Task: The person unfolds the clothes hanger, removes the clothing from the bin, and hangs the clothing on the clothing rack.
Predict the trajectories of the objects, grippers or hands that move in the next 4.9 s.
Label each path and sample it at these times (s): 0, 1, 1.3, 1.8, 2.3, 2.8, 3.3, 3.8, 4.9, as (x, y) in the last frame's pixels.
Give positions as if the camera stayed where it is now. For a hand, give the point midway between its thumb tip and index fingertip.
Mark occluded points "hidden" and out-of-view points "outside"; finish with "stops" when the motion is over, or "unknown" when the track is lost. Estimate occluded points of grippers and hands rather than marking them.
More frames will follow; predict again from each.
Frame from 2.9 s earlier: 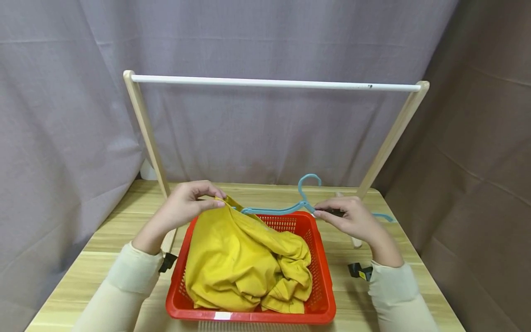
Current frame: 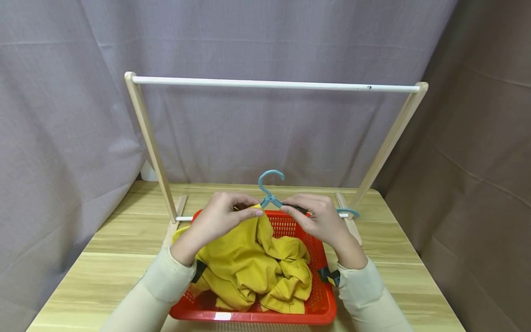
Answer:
light blue folding clothes hanger: (270, 199) (259, 190) (259, 188) (256, 186) (242, 183) (235, 184) (235, 189) (236, 192) (239, 203)
left hand: (271, 209) (261, 202) (261, 203) (258, 200) (245, 196) (239, 198) (237, 202) (237, 206) (240, 213)
right hand: (291, 209) (302, 217) (294, 222) (290, 244) (320, 240) (334, 222) (342, 214) (345, 214) (345, 205)

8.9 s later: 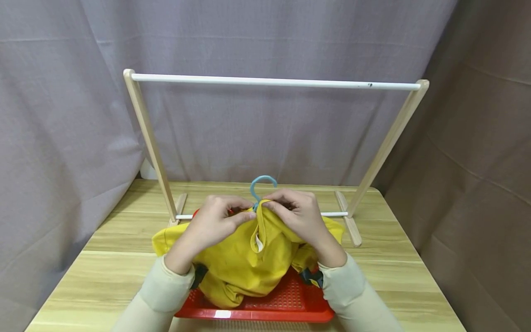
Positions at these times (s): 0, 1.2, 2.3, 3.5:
left hand: (265, 212) (264, 212) (262, 209) (254, 208)

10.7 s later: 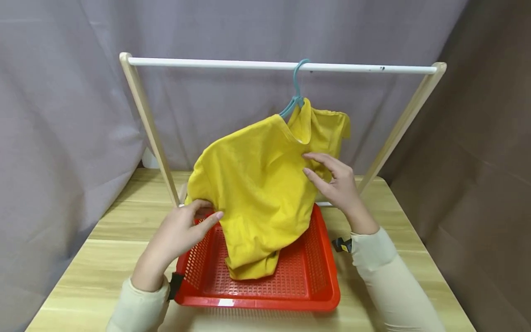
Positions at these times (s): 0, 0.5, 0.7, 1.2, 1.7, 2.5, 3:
left hand: (228, 210) (233, 204) (241, 199) (261, 201) (267, 208) (256, 193) (249, 178)
right hand: (315, 164) (319, 182) (326, 181) (313, 189) (305, 193) (307, 190) (314, 188)

